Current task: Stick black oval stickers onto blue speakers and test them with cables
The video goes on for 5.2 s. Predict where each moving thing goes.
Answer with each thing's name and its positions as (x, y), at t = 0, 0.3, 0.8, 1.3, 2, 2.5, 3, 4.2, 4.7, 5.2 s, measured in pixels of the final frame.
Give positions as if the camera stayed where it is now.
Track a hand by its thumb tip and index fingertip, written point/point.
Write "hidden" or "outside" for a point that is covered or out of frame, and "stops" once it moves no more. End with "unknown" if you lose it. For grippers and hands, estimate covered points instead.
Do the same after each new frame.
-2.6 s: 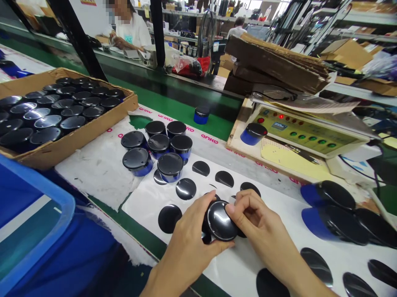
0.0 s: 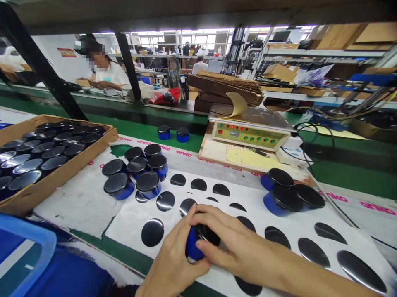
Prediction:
blue speaker with black top: (201, 242) (199, 238) (205, 241) (207, 240) (204, 238) (207, 240) (206, 239) outside hidden hidden
black oval sticker: (248, 283) (248, 283) (255, 285) (229, 251) (218, 242) (210, 239) (211, 240) outside hidden hidden
left hand: (195, 250)/(196, 206) (198, 249)/(195, 208) (205, 253)/(204, 216) (215, 265)/(205, 213) (214, 256)/(207, 215) (214, 256)/(207, 215) (213, 254)/(206, 215) outside unknown
right hand: (201, 243)/(184, 223) (233, 261)/(222, 227) (250, 288)/(246, 290) (232, 234)/(246, 246) (222, 224)/(227, 239) (216, 222)/(221, 237) (216, 225)/(221, 237) unknown

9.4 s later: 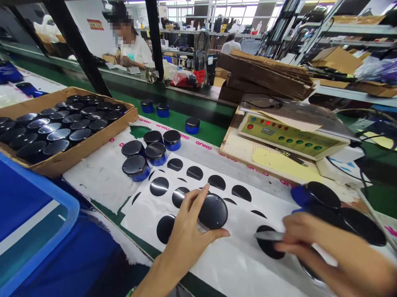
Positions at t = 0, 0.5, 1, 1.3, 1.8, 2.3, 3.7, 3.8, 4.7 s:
blue speaker with black top: (212, 211) (219, 218) (219, 218) (219, 217) (219, 217) (224, 217) (204, 121) stops
blue speaker with black top: (172, 139) (172, 139) (172, 139) (172, 139) (172, 139) (172, 139) (241, 232) (245, 235) (246, 235)
black oval sticker: (270, 236) (224, 218) (222, 215) (222, 215) (222, 215) (226, 215) (205, 117) stops
black oval sticker: (270, 245) (270, 245) (270, 245) (270, 245) (270, 245) (270, 245) (313, 268) (339, 272) (252, 235)
left hand: (222, 228)/(207, 185) (226, 243)/(212, 188) (228, 241)/(215, 189) (226, 240)/(214, 189) (226, 240)/(215, 188) (224, 226)/(236, 204) (246, 249)/(235, 200) (250, 256)/(234, 200) (251, 257)/(240, 208)
right hand: (284, 243)/(285, 243) (232, 202)/(236, 217) (230, 204)/(237, 217) (231, 206)/(236, 217) (230, 205)/(238, 218) (255, 213)/(256, 213) (321, 271)/(324, 274) (335, 265)/(340, 261) (263, 224)/(270, 241)

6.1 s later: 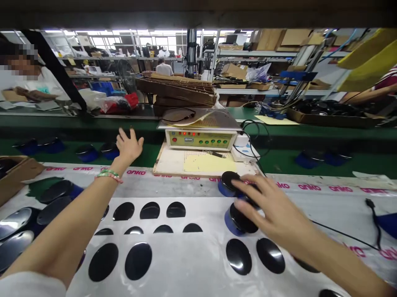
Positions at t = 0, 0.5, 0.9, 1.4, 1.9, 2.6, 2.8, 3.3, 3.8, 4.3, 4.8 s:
blue speaker with black top: (229, 183) (204, 193) (185, 235) (205, 280) (207, 276) (208, 279) (208, 279) (208, 280) (207, 281) (205, 282) (202, 283)
black oval sticker: (239, 256) (239, 256) (239, 263) (240, 270) (226, 276) (202, 288) (203, 288) (203, 285) (201, 286) stops
left hand: (152, 136)/(146, 127) (211, 215)/(201, 165) (183, 265)/(173, 207) outside/(196, 254) outside/(195, 250) outside/(196, 252) outside/(197, 253) outside/(197, 252) outside/(198, 253) outside/(197, 252) outside/(198, 246)
right hand: (233, 202)/(230, 182) (206, 196)/(197, 179) (189, 247)/(180, 220) (252, 274)/(228, 274) unknown

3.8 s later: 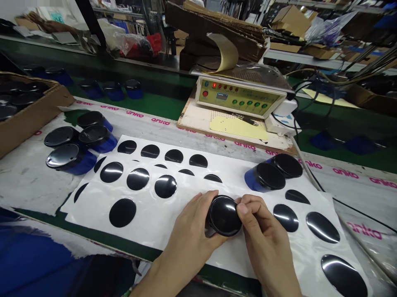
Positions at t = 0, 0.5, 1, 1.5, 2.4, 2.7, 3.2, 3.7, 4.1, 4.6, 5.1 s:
blue speaker with black top: (223, 216) (222, 216) (221, 215) (172, 97) (149, 88) stops
blue speaker with black top: (265, 177) (265, 177) (265, 177) (265, 177) (219, 143) stops
blue speaker with black top: (286, 167) (286, 167) (286, 167) (286, 167) (239, 150) stops
blue speaker with black top: (70, 158) (70, 158) (70, 158) (70, 158) (70, 158) (70, 158) (70, 158) (63, 159) (233, 232) (223, 219) (231, 220)
blue speaker with black top: (326, 139) (326, 139) (326, 139) (326, 139) (326, 139) (322, 131) (350, 159) (384, 193) stops
black oval sticker: (226, 214) (225, 214) (224, 215) (172, 94) (148, 82) stops
black oval sticker: (285, 217) (285, 217) (285, 217) (285, 217) (285, 217) (285, 217) (285, 217) (285, 217) (285, 217) (289, 223) (294, 237)
left hand: (229, 228)/(220, 194) (227, 227)/(218, 194) (222, 227)/(223, 189) (181, 112)/(179, 95) (226, 150)/(226, 122) (219, 193)/(224, 169) (181, 189)/(184, 169) (94, 150)/(75, 136) (243, 252)/(254, 221) (229, 229)/(237, 203) (234, 236)/(220, 184)
right hand: (239, 205)/(239, 217) (238, 205)/(240, 218) (235, 208)/(242, 221) (285, 228)/(282, 207) (242, 158)/(236, 136) (311, 122)/(314, 115) unknown

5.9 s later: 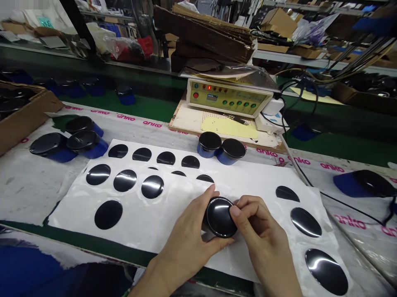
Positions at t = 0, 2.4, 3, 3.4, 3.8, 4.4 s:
blue speaker with black top: (218, 218) (168, 100) stops
blue speaker with black top: (87, 144) (240, 240) (243, 236) stops
black oval sticker: (221, 217) (166, 95) stops
black oval sticker: (326, 271) (327, 274) (312, 267) (248, 235) stops
left hand: (226, 235)/(215, 185) (249, 257)/(265, 226) (253, 262)/(240, 201) (252, 257)/(244, 202) (250, 253)/(243, 202) (254, 253)/(242, 199)
right hand: (233, 208)/(238, 223) (333, 269)/(325, 270) (333, 251)/(330, 266) (272, 228)/(270, 242) (268, 226)/(271, 244) (267, 226)/(272, 244)

